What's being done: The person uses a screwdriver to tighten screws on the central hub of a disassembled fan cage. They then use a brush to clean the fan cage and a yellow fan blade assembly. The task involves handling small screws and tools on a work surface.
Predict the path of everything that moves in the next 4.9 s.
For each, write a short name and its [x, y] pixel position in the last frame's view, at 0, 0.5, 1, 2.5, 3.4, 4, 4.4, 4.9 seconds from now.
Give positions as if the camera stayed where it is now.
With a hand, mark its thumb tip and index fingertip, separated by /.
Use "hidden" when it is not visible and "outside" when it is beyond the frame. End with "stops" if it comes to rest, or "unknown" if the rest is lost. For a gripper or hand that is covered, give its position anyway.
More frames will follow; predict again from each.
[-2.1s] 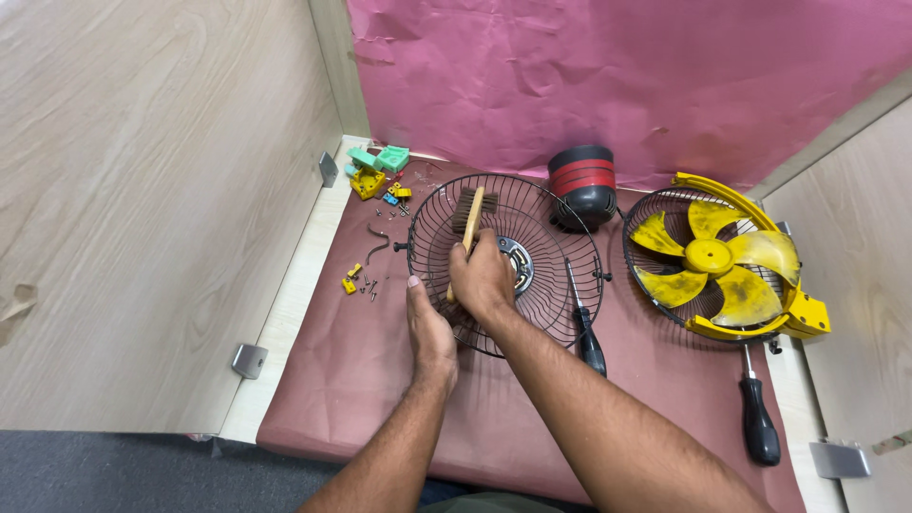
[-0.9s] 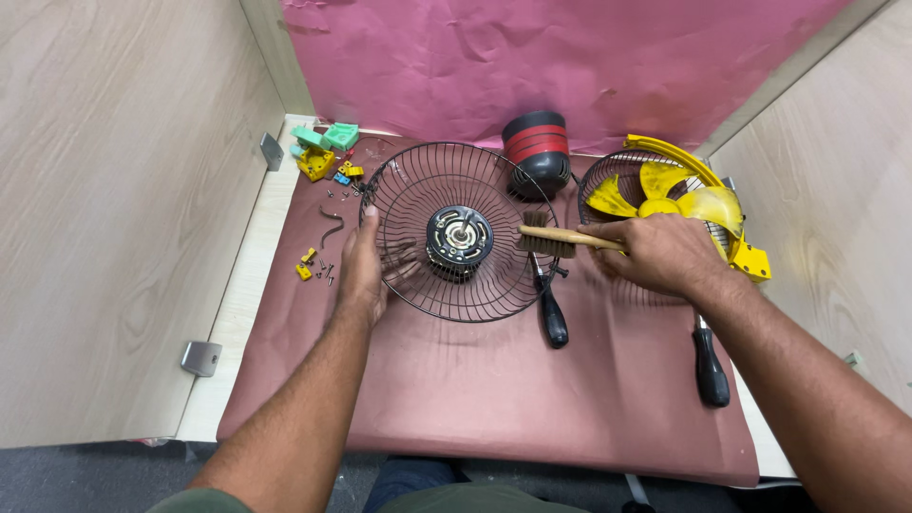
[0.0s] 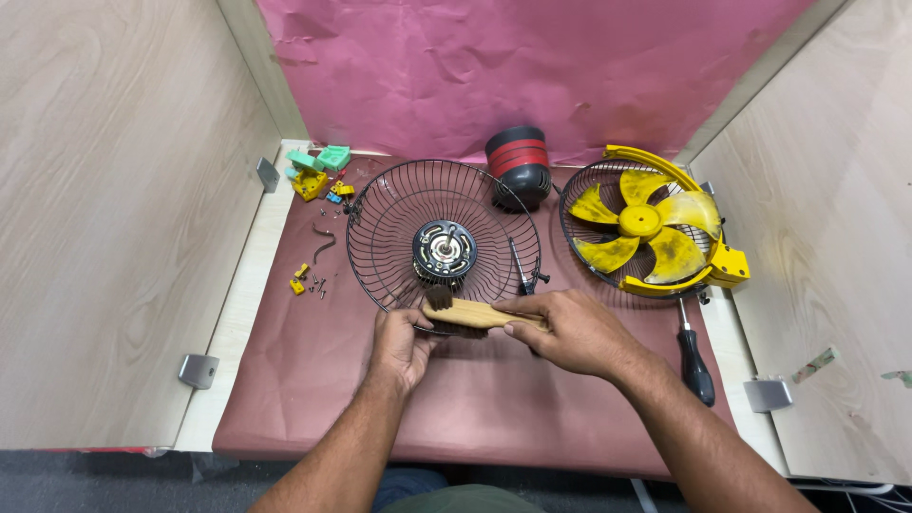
black wire fan cage with motor: [443, 248] [455, 247] [462, 251] [384, 154] [456, 174] [454, 148] [442, 174] [407, 208]
wooden cleaning brush: [482, 315] [537, 303] [477, 318] [490, 200] [576, 146] [457, 209] [558, 146] [553, 281]
left hand: [423, 324]/[417, 285] [421, 273]/[436, 270] [417, 257]/[442, 275] [313, 194]/[327, 164] [372, 197]/[393, 165] [385, 140]/[393, 152] [385, 167]/[390, 172] [350, 250]/[373, 226]
right hand: [504, 332]/[497, 305] [559, 320]/[555, 298] [490, 334]/[488, 309] [525, 225]/[518, 194] [616, 169]/[608, 142] [501, 239]/[493, 197] [581, 188]/[589, 161] [578, 323]/[580, 286]

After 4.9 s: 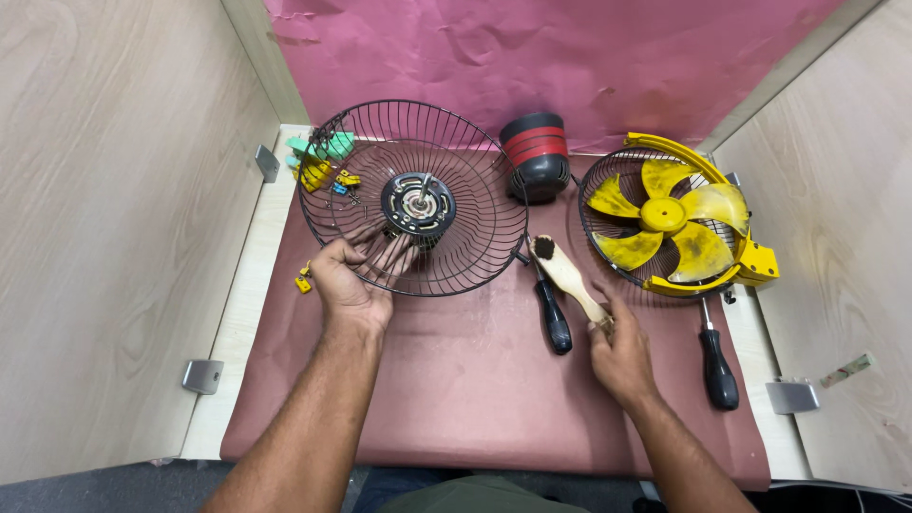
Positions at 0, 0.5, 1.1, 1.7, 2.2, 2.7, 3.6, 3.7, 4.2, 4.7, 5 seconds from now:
black wire fan cage with motor: [416, 202] [430, 232] [432, 232] stops
wooden cleaning brush: [570, 281] [596, 289] [602, 294] [627, 308] [627, 308] [627, 308] [627, 308] [627, 308] [612, 287] [615, 285] [646, 206]
yellow five-blade fan propeller: [663, 215] [663, 215] [663, 215] [663, 215] [667, 219] [771, 100] [537, 235] [526, 245] [473, 218] [481, 179] [492, 151]
left hand: [356, 248]/[380, 221] [387, 289]/[405, 256] [391, 274]/[393, 269] [312, 235]/[269, 239] [385, 186]/[350, 171] [456, 154]/[451, 141] [457, 217]/[490, 229] [468, 233]/[490, 237] [424, 218]/[442, 220] [450, 195]/[462, 189] [488, 183]/[483, 181]
right hand: [595, 324]/[597, 286] [614, 343]/[615, 303] [610, 348]/[633, 309] [687, 263]/[732, 238] [704, 256]/[727, 250] [909, 25]/[891, 37] [607, 185]/[599, 191] [599, 196]/[591, 201] [618, 337]/[636, 311] [647, 317]/[642, 317] [662, 247]/[663, 248]

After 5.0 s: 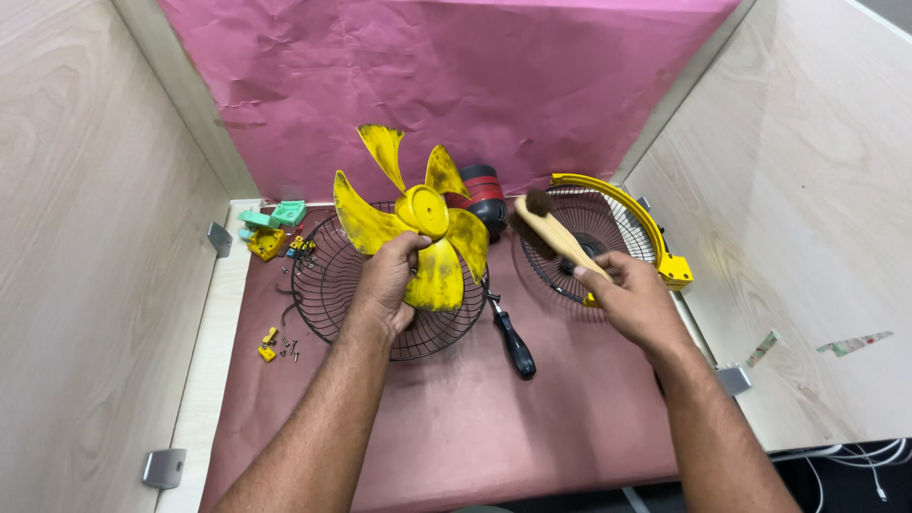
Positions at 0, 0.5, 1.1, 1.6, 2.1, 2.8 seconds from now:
wooden cleaning brush: [560, 241] [533, 235] [543, 235] [534, 227] [547, 232] [452, 263]
yellow five-blade fan propeller: [423, 211] [435, 187] [422, 178] [440, 180] [421, 179] [411, 182]
left hand: [425, 239]/[421, 236] [432, 231]/[453, 203] [418, 206]/[409, 228] [433, 211]/[416, 233] [420, 213]/[404, 236] [375, 157]/[426, 169]
right hand: [581, 273]/[585, 274] [541, 273]/[548, 242] [554, 271]/[558, 247] [547, 264]/[550, 238] [557, 265]/[555, 246] [473, 299]/[470, 259]

